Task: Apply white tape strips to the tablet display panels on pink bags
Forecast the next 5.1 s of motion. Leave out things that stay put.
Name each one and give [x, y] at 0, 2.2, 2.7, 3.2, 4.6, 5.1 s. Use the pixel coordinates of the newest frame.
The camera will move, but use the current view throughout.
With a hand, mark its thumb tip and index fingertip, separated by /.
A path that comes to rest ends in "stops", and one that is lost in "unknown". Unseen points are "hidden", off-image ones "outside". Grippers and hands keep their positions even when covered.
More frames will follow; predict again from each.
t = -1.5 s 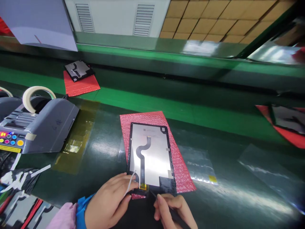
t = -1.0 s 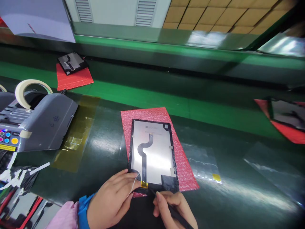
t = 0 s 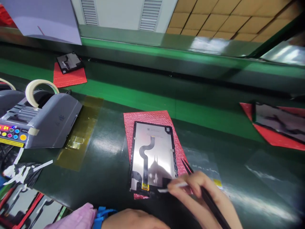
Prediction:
tablet display panel on pink bag: [280, 122] [248, 100] [180, 129] [146, 156] [155, 151] [155, 151]
black tweezers: [206, 195] [273, 117] [259, 155] [243, 196] [274, 220] [216, 216]
small yellow tape piece: [217, 183] hidden hidden hidden hidden [184, 190]
left hand: outside [197, 152]/[212, 139] [171, 128]/[165, 120] [135, 148]/[136, 144] [209, 191]/[243, 183] [172, 162]/[190, 166]
right hand: [165, 178]/[184, 188] [238, 111]/[250, 117] unknown

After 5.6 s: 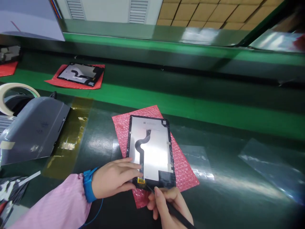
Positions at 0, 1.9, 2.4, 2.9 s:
white tape strip: hidden outside outside [150, 202]
left hand: [137, 188]/[143, 178] outside outside/[12, 182] outside/[162, 206]

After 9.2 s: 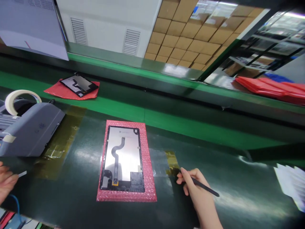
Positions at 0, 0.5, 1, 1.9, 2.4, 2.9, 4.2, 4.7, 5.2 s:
tablet display panel on pink bag: [123, 158] [123, 158] [123, 158] [123, 158] [123, 158] [123, 158] [124, 158] [117, 97] [111, 96]
black tweezers: [199, 184] [202, 188] [140, 204] [135, 204] [144, 206] hidden [165, 182] [162, 176] [160, 170]
white tape strip: hidden [49, 166] [107, 174] [107, 177] [123, 194] hidden hidden hidden hidden
right hand: [181, 168]/[184, 177] [185, 172]/[190, 184] [128, 188]/[129, 203] [124, 186]/[125, 200] [130, 186]/[132, 195] unknown

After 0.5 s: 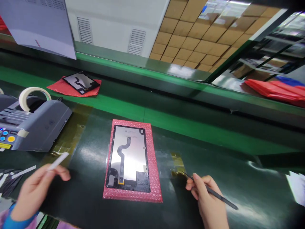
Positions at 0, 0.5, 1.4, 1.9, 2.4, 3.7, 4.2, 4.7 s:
tablet display panel on pink bag: [129, 158] [129, 158] [129, 158] [129, 158] [129, 158] [131, 157] [124, 96] [119, 95]
black tweezers: [211, 191] [148, 203] [142, 204] [151, 206] hidden [171, 183] [168, 177] [166, 171]
white tape strip: [58, 161] [114, 173] [114, 175] [129, 192] hidden hidden hidden hidden
left hand: [58, 169]/[63, 176] [107, 186]/[118, 180] [108, 184]/[119, 176] [113, 189]/[124, 190] [121, 226]/[138, 217] [135, 192]/[142, 174] [139, 108]/[141, 98] [142, 181]/[150, 169]
right hand: [194, 175]/[198, 187] [135, 187]/[135, 202] [131, 185]/[131, 198] [137, 186]/[138, 194] unknown

